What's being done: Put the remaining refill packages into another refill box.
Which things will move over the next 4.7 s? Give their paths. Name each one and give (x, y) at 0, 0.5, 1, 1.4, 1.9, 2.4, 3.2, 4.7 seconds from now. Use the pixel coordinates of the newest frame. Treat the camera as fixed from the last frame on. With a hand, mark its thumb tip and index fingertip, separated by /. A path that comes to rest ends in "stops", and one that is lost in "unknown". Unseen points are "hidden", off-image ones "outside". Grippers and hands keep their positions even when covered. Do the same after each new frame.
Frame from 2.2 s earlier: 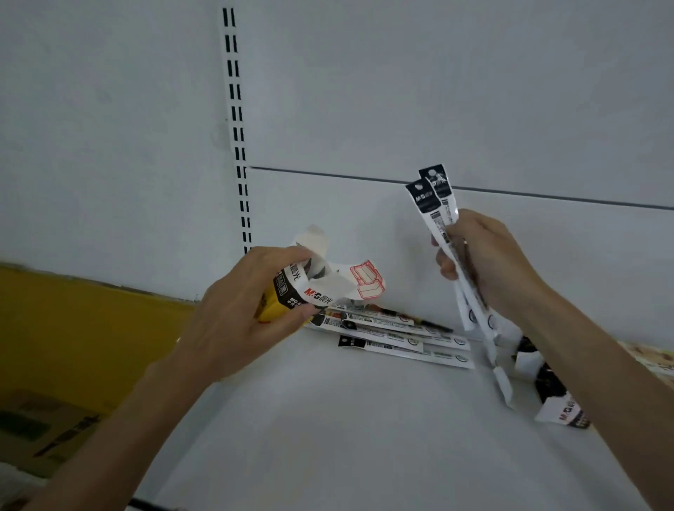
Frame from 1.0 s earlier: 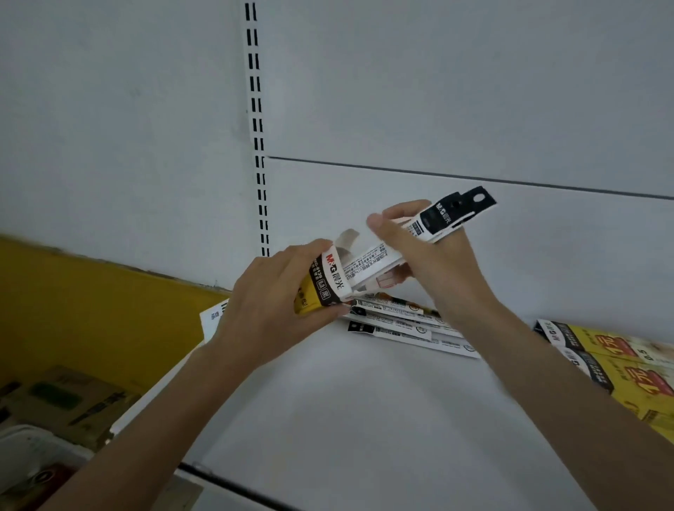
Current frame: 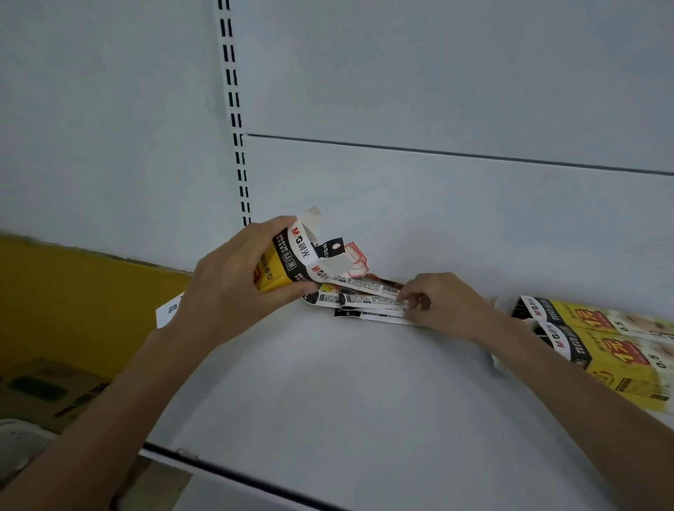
yellow M&G refill box: (281, 260) (262, 252) (270, 261) (275, 264) (280, 267) (289, 271) (297, 273) (269, 254)
bunch of pen refill packages: hidden hidden hidden (365, 303) (422, 238) (401, 213) (354, 247) hidden
left hand: (315, 286)/(294, 217) (299, 271)/(274, 208) (303, 281)/(288, 213) (309, 286)/(293, 221) (311, 288)/(296, 222) (323, 294)/(309, 222) (330, 296)/(315, 226) (301, 271)/(286, 210)
right hand: (405, 312)/(397, 300) (379, 307)/(369, 288) (392, 314)/(377, 292) (386, 309)/(382, 304) (401, 234)/(386, 237) (369, 226)/(360, 220) (351, 236)/(347, 229) (396, 282)/(393, 282)

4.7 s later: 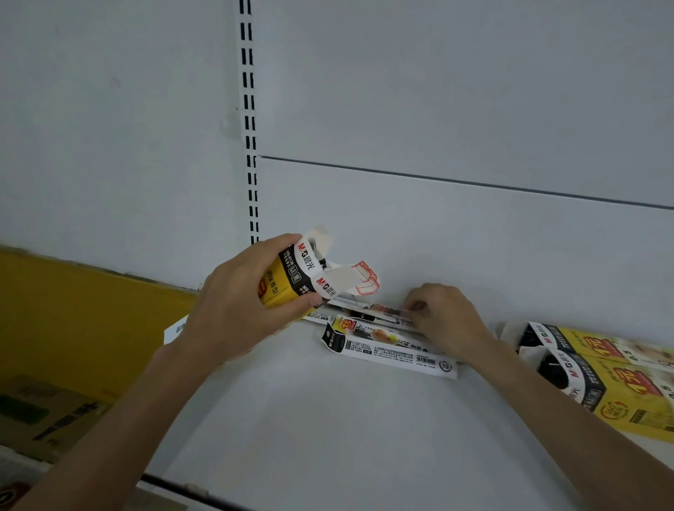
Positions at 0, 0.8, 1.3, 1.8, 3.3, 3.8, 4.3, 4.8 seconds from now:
yellow M&G refill box: (286, 277) (292, 292) (298, 289) (306, 277) (315, 293) (287, 272) (272, 266) (271, 277)
bunch of pen refill packages: (388, 312) (405, 294) (436, 221) (423, 192) (355, 268) hidden hidden hidden
bunch of pen refill packages: hidden (390, 346) (390, 346) (390, 346) (390, 346) (388, 346) (383, 322) (399, 342)
left hand: (320, 296)/(302, 234) (327, 318)/(312, 240) (328, 305)/(321, 237) (329, 309)/(347, 296) (348, 320)/(340, 244) (324, 290)/(309, 228) (307, 279)/(294, 220) (310, 289)/(298, 224)
right hand: (405, 306)/(402, 305) (409, 293)/(412, 303) (430, 197)/(417, 213) (437, 172)/(416, 185) (351, 268)/(353, 250) (389, 350)/(392, 335) (393, 322)/(395, 325) (387, 354)/(398, 343)

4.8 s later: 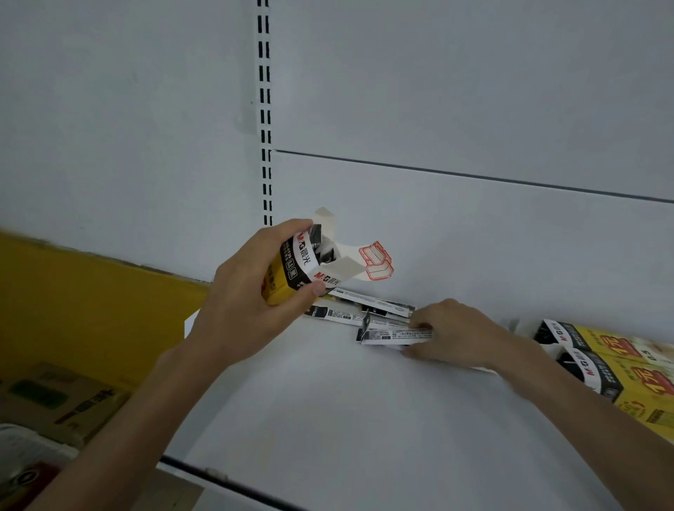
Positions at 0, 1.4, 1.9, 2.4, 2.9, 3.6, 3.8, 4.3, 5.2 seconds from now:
yellow M&G refill box: (289, 270) (304, 263) (306, 267) (321, 286) (296, 272) (289, 266) (293, 267) (301, 283) (306, 285)
bunch of pen refill packages: (413, 336) (442, 233) (379, 241) (379, 252) hidden hidden hidden hidden hidden
bunch of pen refill packages: hidden (375, 321) (375, 321) (375, 321) (375, 321) (371, 322) (378, 326) (403, 334) (504, 126)
left hand: (327, 282)/(315, 217) (330, 286)/(344, 272) (334, 287)/(349, 266) (358, 308)/(344, 217) (338, 285)/(320, 234) (324, 276)/(307, 229) (328, 278)/(312, 230) (338, 305)/(322, 233) (346, 307)/(331, 218)
right hand: (400, 348)/(410, 338) (425, 233)/(402, 233) (402, 239)/(387, 221) (383, 253)/(393, 223) (402, 274)/(393, 254) (398, 330)/(389, 315) (396, 331)/(395, 325) (403, 345)/(406, 340) (445, 170)/(441, 181)

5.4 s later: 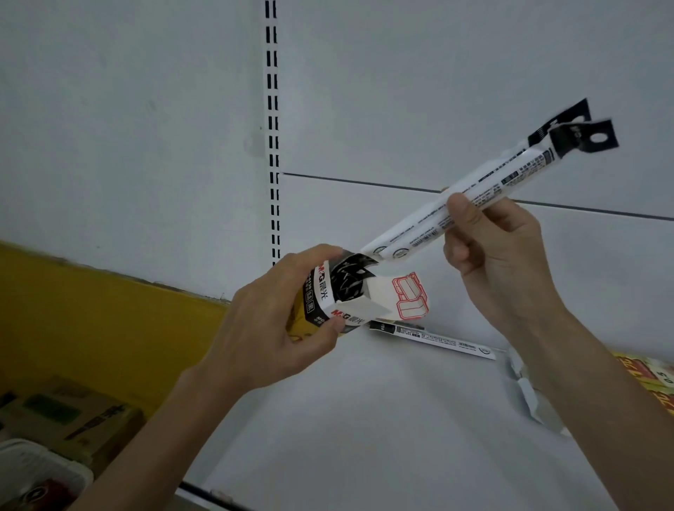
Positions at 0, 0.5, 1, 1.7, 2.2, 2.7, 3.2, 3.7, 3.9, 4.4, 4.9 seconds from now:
yellow M&G refill box: (313, 302) (319, 301) (328, 307) (327, 306) (321, 308) (307, 307) (289, 294) (306, 296) (304, 302) (310, 296) (330, 316)
bunch of pen refill packages: (479, 190) (514, 184) (508, 193) (382, 262) hidden hidden hidden hidden hidden hidden hidden
bunch of pen refill packages: (433, 338) (433, 338) (433, 338) (433, 338) (433, 338) (433, 338) (423, 343) (382, 340) (387, 354) (460, 210) (447, 176)
left hand: (343, 315)/(342, 245) (348, 314)/(345, 242) (356, 312)/(373, 281) (357, 320)/(365, 252) (349, 325)/(352, 256) (331, 308)/(341, 292) (297, 275)/(301, 259) (317, 293)/(325, 282) (332, 309)/(337, 301) (335, 300)/(343, 290) (350, 286)/(364, 277)
right hand: (457, 199)/(449, 210) (479, 189)/(477, 202) (467, 199)/(459, 207) (396, 250)/(396, 241) (368, 296)/(335, 294) (427, 283)/(410, 278) (415, 343)/(416, 341) (382, 330)/(374, 327) (372, 344)/(383, 331) (447, 224)/(451, 216) (418, 202)/(425, 183)

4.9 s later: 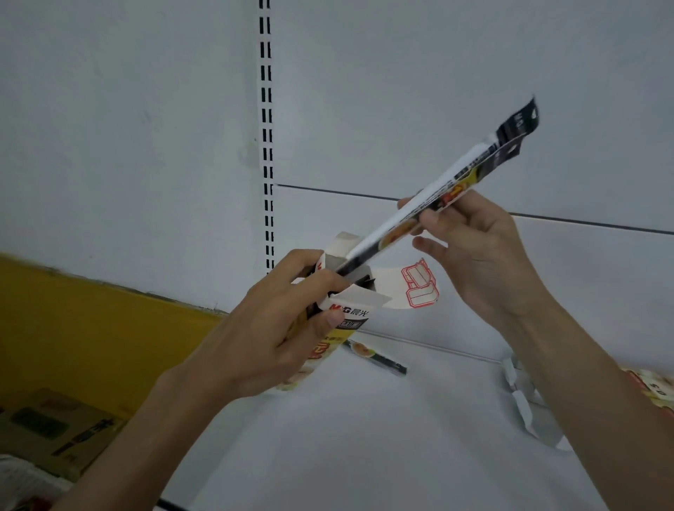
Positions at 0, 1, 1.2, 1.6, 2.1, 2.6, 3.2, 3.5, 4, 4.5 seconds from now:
yellow M&G refill box: (321, 332) (323, 332) (320, 332) (305, 332) (305, 337) (310, 334) (312, 330) (311, 325) (312, 329) (316, 318)
bunch of pen refill packages: (432, 200) (351, 261) hidden hidden hidden hidden hidden hidden hidden hidden
single pen refill package: (361, 351) (361, 351) (361, 351) (361, 351) (395, 230) (376, 193) (347, 237) (358, 251) hidden hidden
left hand: (342, 302)/(357, 291) (349, 294)/(359, 284) (348, 297)/(361, 261) (321, 290)/(330, 265) (331, 318)/(337, 279) (342, 321)/(349, 279) (360, 330)/(332, 229) (353, 318)/(335, 257) (360, 324)/(337, 262) (365, 307)/(330, 266)
right hand: (409, 217)/(416, 198) (344, 270)/(332, 282) (348, 273)/(335, 300) (372, 311)/(370, 306) (408, 252)/(400, 243) (379, 216)/(374, 201) (376, 221)/(377, 195) (352, 260)/(344, 254) (346, 267)/(329, 261) (392, 232)/(365, 236)

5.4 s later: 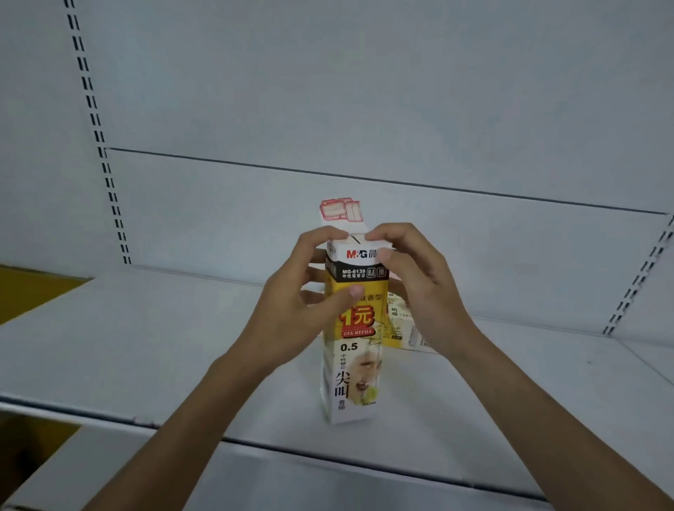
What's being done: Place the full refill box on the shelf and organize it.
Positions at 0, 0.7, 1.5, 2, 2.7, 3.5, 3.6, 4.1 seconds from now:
yellow M&G refill box: (355, 327) (331, 315) (337, 299) (382, 355) (380, 340) stops
yellow M&G refill box: (408, 329) (408, 329) (408, 329) (408, 329) (408, 329) (410, 280) (398, 282) (336, 323)
left hand: (372, 283)/(353, 234) (365, 342)/(343, 291) (331, 251)/(303, 243) (361, 385)/(338, 318) (363, 375)/(365, 336) (357, 359)/(356, 328) (373, 333)/(354, 276) (351, 310)/(302, 227)
right hand: (376, 253)/(363, 241) (359, 231)/(347, 219) (336, 389)/(377, 298) (422, 380)/(447, 324) (430, 327)/(431, 306) (458, 305)/(474, 280) (444, 322)/(467, 296) (355, 330)/(359, 299)

